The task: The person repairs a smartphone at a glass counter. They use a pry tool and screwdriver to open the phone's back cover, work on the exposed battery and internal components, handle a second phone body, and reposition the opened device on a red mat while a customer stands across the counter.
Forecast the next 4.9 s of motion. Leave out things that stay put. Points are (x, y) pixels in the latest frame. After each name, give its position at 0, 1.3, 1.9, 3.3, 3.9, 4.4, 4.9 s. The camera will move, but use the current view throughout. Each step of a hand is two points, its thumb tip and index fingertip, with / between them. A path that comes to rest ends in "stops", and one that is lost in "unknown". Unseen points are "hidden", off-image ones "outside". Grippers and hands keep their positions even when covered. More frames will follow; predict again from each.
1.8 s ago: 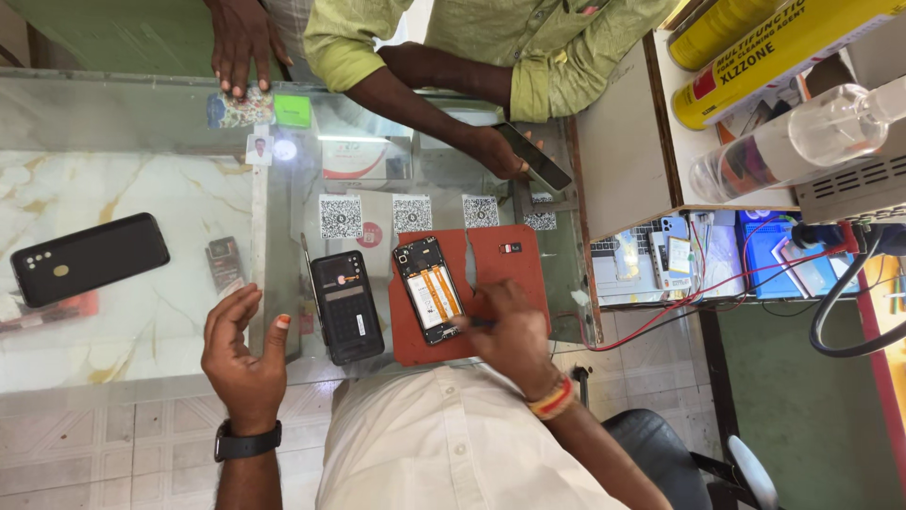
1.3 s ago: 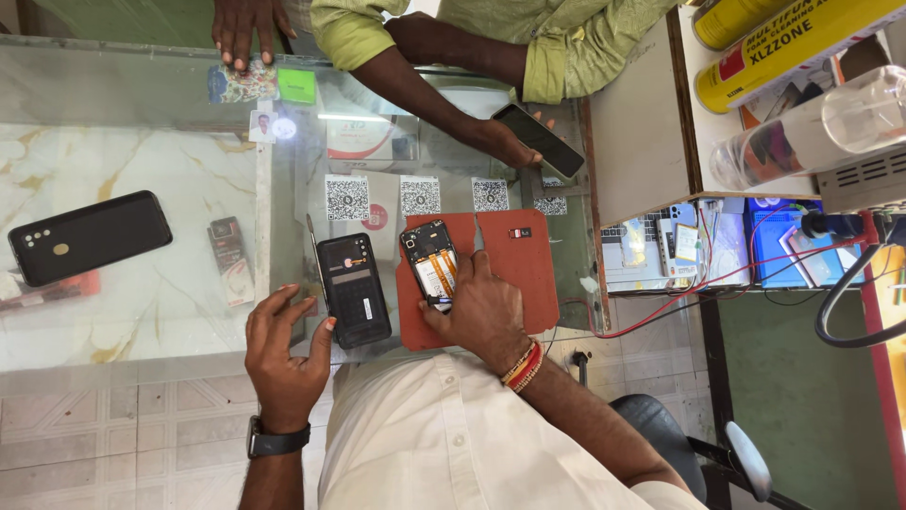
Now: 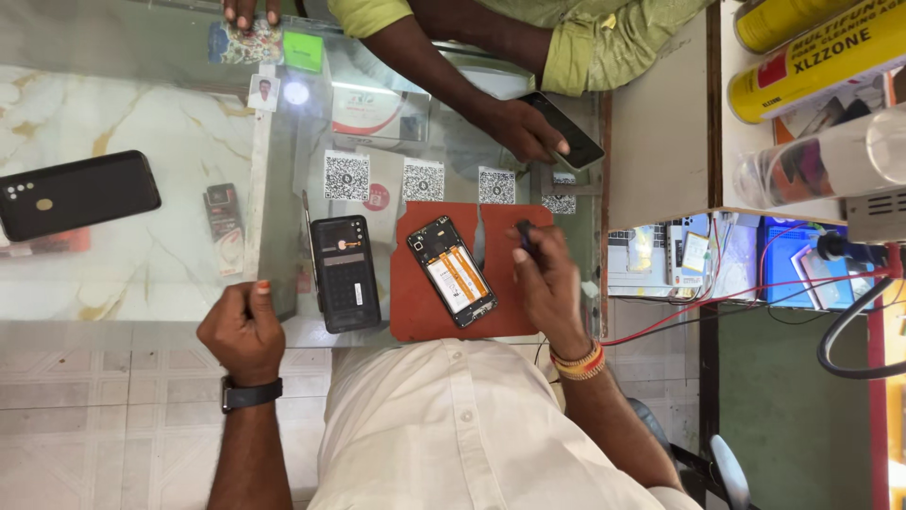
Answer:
small dark screwdriver: (527, 238) (479, 241) (483, 233) (471, 236) (467, 235) (470, 234) (470, 229)
left hand: (260, 277)/(261, 290) (279, 280)/(273, 296) (346, 267)/(319, 241) (312, 272)/(297, 260) (310, 274)/(296, 262) (291, 294)/(303, 291) (293, 290)/(303, 297)
right hand: (517, 253)/(511, 237) (467, 243)/(482, 221) (477, 229)/(498, 208) (479, 239)/(472, 211) (472, 231)/(461, 217) (466, 236)/(468, 207) (479, 231)/(477, 194)

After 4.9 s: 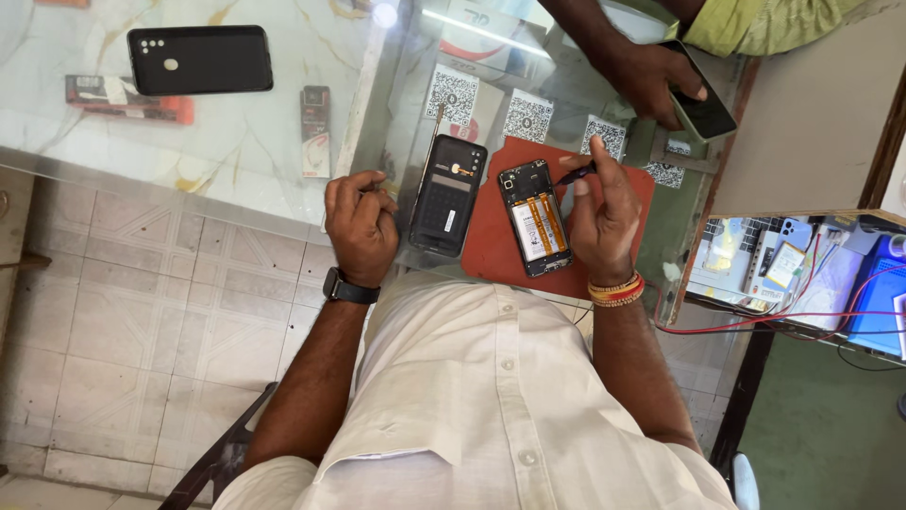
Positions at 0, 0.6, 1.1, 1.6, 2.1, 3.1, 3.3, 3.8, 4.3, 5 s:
small dark screwdriver: (573, 176) (570, 183) (584, 176) (576, 188) (560, 194) (556, 189) (556, 187) (563, 182) (558, 183) (552, 189)
left hand: (377, 200)/(386, 209) (377, 202)/(390, 196) (396, 196)/(393, 187) (449, 220)/(446, 210) (403, 203)/(401, 193) (398, 199)/(395, 193) (399, 200)/(396, 193) (400, 200)/(396, 194) (399, 199)/(397, 195) (460, 244)/(462, 215)
right hand: (581, 180)/(594, 139) (567, 189)/(582, 156) (580, 182)/(613, 145) (569, 192)/(606, 158) (547, 195)/(574, 173) (554, 183)/(559, 163) (542, 194)/(560, 158) (562, 190)/(574, 148) (560, 189)/(568, 152) (545, 197)/(562, 169)

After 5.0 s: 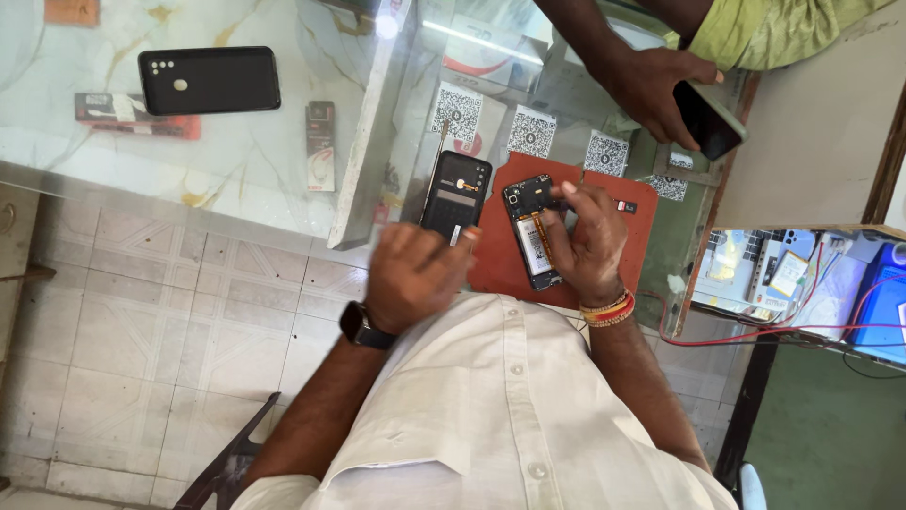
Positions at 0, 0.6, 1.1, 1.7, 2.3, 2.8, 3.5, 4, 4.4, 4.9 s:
opened smartphone with exposed battery: (534, 232) (534, 232) (534, 232) (534, 232) (534, 232) (534, 232) (534, 232) (552, 224) (545, 225) (539, 229)
small dark screwdriver: (558, 204) (563, 200) (562, 202) (564, 202) (566, 203) (578, 211) (584, 211) (591, 258) (592, 266) (583, 266)
left hand: (467, 258)/(469, 231) (508, 270)/(540, 255) (488, 281)/(447, 303) (497, 285)/(455, 302) (497, 283)/(470, 284) (423, 234)/(411, 231) (358, 208)/(353, 205) (380, 226)/(377, 221) (527, 257)/(517, 196) (540, 247)/(536, 206)
right hand: (550, 211)/(568, 184) (555, 209)/(573, 177) (561, 208)/(574, 175) (561, 208)/(576, 178) (560, 208)/(578, 174) (569, 215)/(605, 182) (573, 220)/(588, 177) (554, 264)/(575, 242) (558, 275)/(554, 246) (552, 278)/(545, 245)

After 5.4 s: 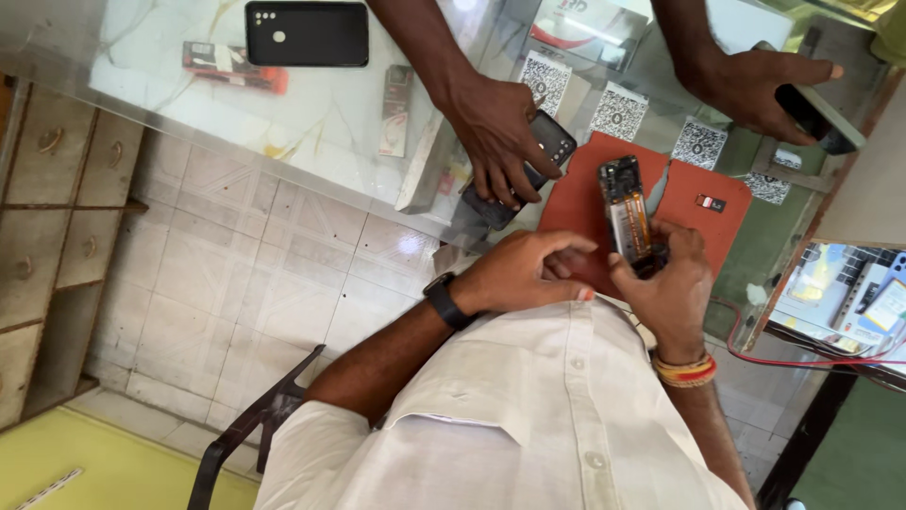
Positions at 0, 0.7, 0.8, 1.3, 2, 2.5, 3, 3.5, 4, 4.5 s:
opened smartphone with exposed battery: (628, 214) (620, 213) (615, 213) stops
small dark screwdriver: (658, 248) (670, 228) (672, 225) (682, 209) (628, 205) (626, 192) (621, 189) (615, 187) stops
black phone back cover with white sticker: (521, 170) (521, 170) (521, 170) (521, 170) (521, 170) (521, 170) (528, 144) (532, 174) stops
left hand: (584, 299)/(587, 250) (544, 272)/(535, 251) (554, 282)/(545, 256) (567, 277)/(564, 253) (452, 179)/(446, 186) (459, 177)/(453, 168) (529, 196)/(506, 140) (541, 224)/(505, 186) (570, 272)/(556, 259) (579, 274)/(594, 220)
right hand: (617, 255)/(655, 224) (603, 252)/(652, 223) (597, 252)/(650, 222) (661, 220)/(671, 207) (621, 205)/(653, 183) (585, 216)/(620, 195) (603, 191)/(598, 175) (584, 206)/(610, 176) (611, 197)/(618, 166) (613, 198)/(625, 161)

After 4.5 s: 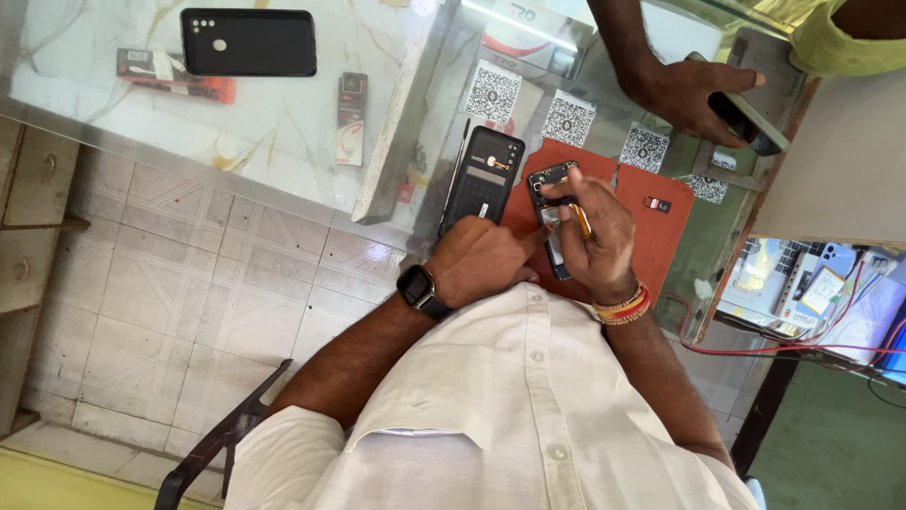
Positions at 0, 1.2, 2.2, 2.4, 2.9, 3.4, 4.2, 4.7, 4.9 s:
small dark screwdriver: (561, 200) (565, 178) (549, 176) (550, 174) (563, 182) (566, 175) (544, 172) (548, 172) (553, 169)
left hand: (535, 280)/(547, 226) (527, 259)/(536, 252) (525, 256)/(539, 242) (525, 254)/(531, 249) (537, 306)/(544, 276) (332, 380)/(341, 394) (213, 108)/(338, 64) (319, 117)/(397, 82) (435, 192)/(527, 246)
right hand: (562, 205)/(570, 170) (557, 177)/(576, 143) (553, 166)/(532, 141) (544, 172)/(524, 149) (552, 176)/(548, 143) (554, 172)/(558, 146) (537, 167)/(539, 136) (540, 179)/(547, 141) (548, 170)/(551, 132)

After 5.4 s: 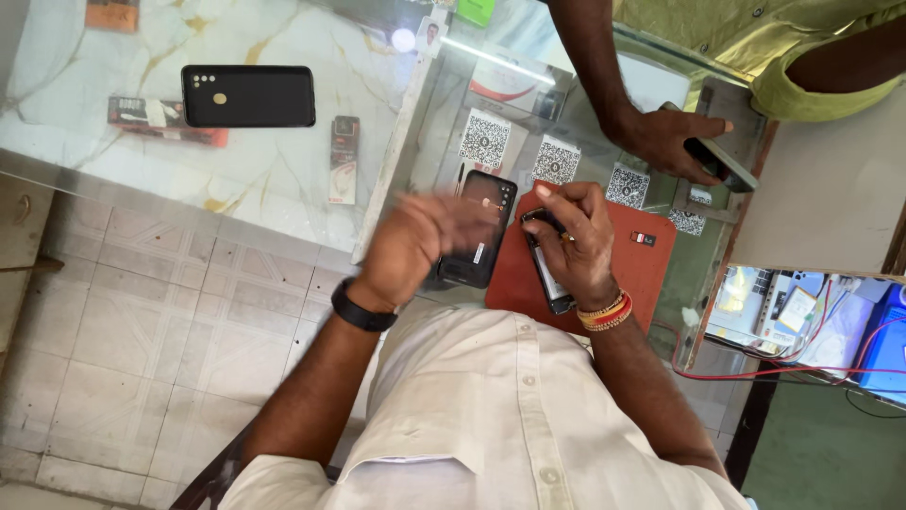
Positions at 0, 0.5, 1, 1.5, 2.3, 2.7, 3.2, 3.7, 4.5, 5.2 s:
small dark screwdriver: (545, 217) (547, 212) (545, 213) (580, 234) (573, 215) (566, 216) (570, 216) (556, 217) (553, 216) (563, 206)
left hand: (435, 224)/(452, 235) (518, 303)/(521, 267) (505, 266)/(489, 254) (525, 247)/(523, 240) (459, 245)/(448, 233) (425, 231)/(413, 222) (423, 226)/(401, 179) (427, 227)/(408, 182) (432, 230)/(419, 201) (435, 230)/(421, 203)
right hand: (529, 216)/(543, 181) (547, 215)/(554, 176) (546, 214)/(556, 181) (570, 243)/(615, 208) (565, 214)/(589, 190) (561, 211)/(578, 196) (558, 215)/(586, 190) (558, 221)/(561, 192) (548, 206)/(551, 183) (567, 212)/(572, 173)

